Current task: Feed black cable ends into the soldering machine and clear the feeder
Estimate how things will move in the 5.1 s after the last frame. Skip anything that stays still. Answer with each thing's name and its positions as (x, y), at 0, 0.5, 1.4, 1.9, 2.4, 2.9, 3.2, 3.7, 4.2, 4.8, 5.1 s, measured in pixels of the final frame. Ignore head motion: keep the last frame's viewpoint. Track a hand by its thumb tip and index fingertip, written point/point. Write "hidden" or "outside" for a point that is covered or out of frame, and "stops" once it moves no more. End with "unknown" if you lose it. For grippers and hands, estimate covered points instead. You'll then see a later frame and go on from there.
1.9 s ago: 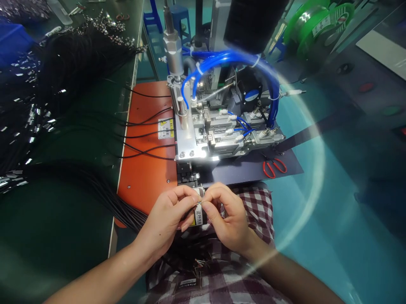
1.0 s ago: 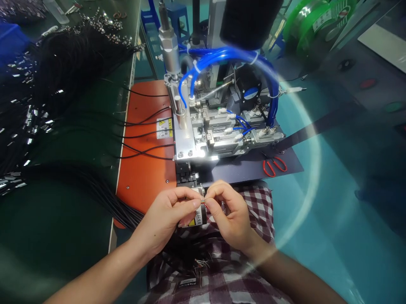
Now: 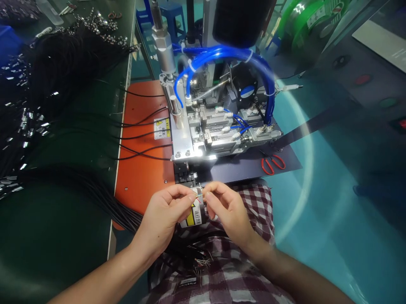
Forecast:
right hand: (204, 193)/(204, 198) (196, 202)/(200, 206) (201, 198)/(203, 201) (202, 197)/(204, 204) (201, 198)/(203, 200) (199, 198)/(201, 201) (199, 196)/(201, 200) (198, 197)/(199, 200) (198, 197)/(201, 201) stops

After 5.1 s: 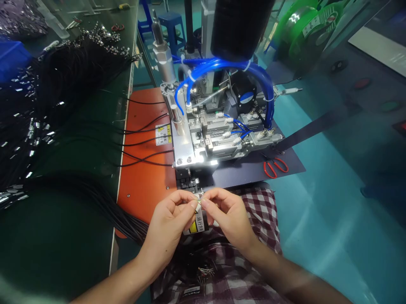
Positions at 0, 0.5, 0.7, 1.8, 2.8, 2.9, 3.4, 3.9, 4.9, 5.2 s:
black cable with stripped end: (198, 202) (200, 204) (201, 202) (192, 182) (194, 189) (196, 190) (195, 187) (194, 187) (195, 186) (193, 181)
left hand: (198, 199)/(197, 205) (202, 201)/(198, 204) (200, 199)/(200, 205) (177, 191)/(191, 181) (194, 188)/(197, 191) (198, 189)/(199, 194) (198, 183)/(197, 191) (199, 183)/(195, 191) (196, 185)/(196, 190) (185, 187)/(194, 182)
right hand: (200, 201)/(203, 205) (200, 200)/(204, 209) (201, 199)/(206, 208) (198, 176)/(202, 183) (201, 185)/(203, 190) (202, 186)/(203, 191) (200, 183)/(201, 187) (196, 185)/(199, 188) (199, 181)/(203, 187) (200, 177)/(203, 183)

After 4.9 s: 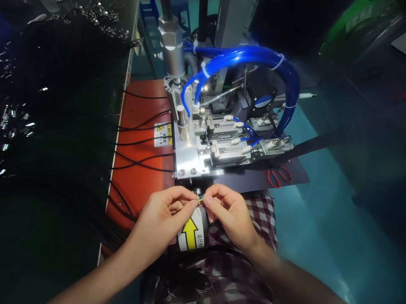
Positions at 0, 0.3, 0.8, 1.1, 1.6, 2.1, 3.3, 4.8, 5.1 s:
black cable with stripped end: (198, 201) (196, 194) stops
left hand: (200, 200)/(198, 204) (187, 200)/(197, 195) (184, 201)/(197, 192) (183, 201)/(197, 190) (184, 202)/(197, 191) (184, 203)/(198, 191) (184, 201)/(196, 191) stops
right hand: (203, 196)/(207, 203) (204, 189)/(207, 196) (202, 188)/(205, 195) (202, 188)/(205, 195) (202, 187)/(205, 195) (201, 187)/(205, 196) (203, 188)/(203, 191) (205, 186)/(204, 194) (202, 186)/(205, 195)

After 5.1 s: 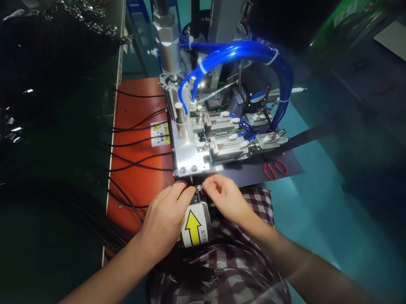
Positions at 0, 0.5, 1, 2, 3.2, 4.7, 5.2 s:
black cable with stripped end: (195, 190) (195, 189) (195, 190) (195, 188) (160, 182) stops
left hand: (184, 201)/(194, 190) (186, 199)/(194, 189) (182, 201)/(192, 189) (185, 201)/(198, 189) (151, 231)/(165, 202) (141, 218)/(155, 190) (142, 210)/(151, 184)
right hand: (203, 183)/(206, 191) (201, 183)/(204, 190) (205, 184)/(207, 192) (201, 182)/(204, 189) (211, 194)/(207, 197) (226, 217)/(230, 222) (237, 219)/(241, 225)

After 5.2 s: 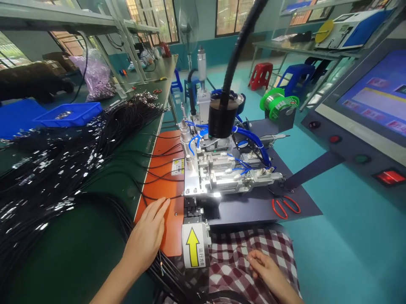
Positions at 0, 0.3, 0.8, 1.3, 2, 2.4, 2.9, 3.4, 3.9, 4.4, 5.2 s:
black cable with stripped end: (175, 197) (175, 197) (175, 197) (175, 197) (175, 197) (166, 187) (165, 194) stops
black cable with stripped end: hidden hidden hidden (152, 248) (179, 247) (168, 268) (188, 232) (197, 225) stops
left hand: (161, 220)/(170, 201) (161, 221)/(170, 202) (160, 219)/(169, 203) (142, 240)/(143, 248) (170, 231)/(171, 233) (159, 191)/(161, 194) (186, 235)/(190, 243) (195, 224)/(200, 232) (198, 226)/(205, 221) (198, 217)/(199, 224) (200, 223)/(200, 229)
right hand: (244, 254)/(250, 265) (246, 255)/(254, 264) (247, 263)/(251, 274) (248, 247)/(252, 256) (202, 251)/(201, 258) (175, 278)/(172, 274) (196, 237)/(197, 232) (207, 223)/(205, 227) (197, 230)/(202, 238) (197, 231)/(200, 241) (202, 225)/(204, 228)

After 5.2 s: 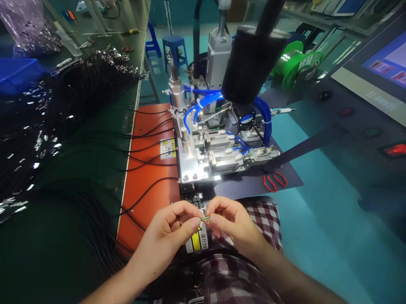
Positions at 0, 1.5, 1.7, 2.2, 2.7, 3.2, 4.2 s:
black cable with stripped end: (202, 220) (201, 218) (201, 218) (201, 219) (204, 224) (200, 212) (199, 210)
left hand: (205, 217)/(205, 221) (203, 215)/(203, 220) (203, 216)/(202, 221) (203, 216)/(203, 221) (206, 221)/(204, 225) (203, 211)/(201, 219) (203, 208)/(201, 214)
right hand: (207, 218)/(208, 218) (206, 216)/(207, 217) (206, 217)/(207, 218) (205, 216)/(206, 218) (206, 214)/(209, 221) (204, 210)/(203, 209) (206, 205)/(205, 212)

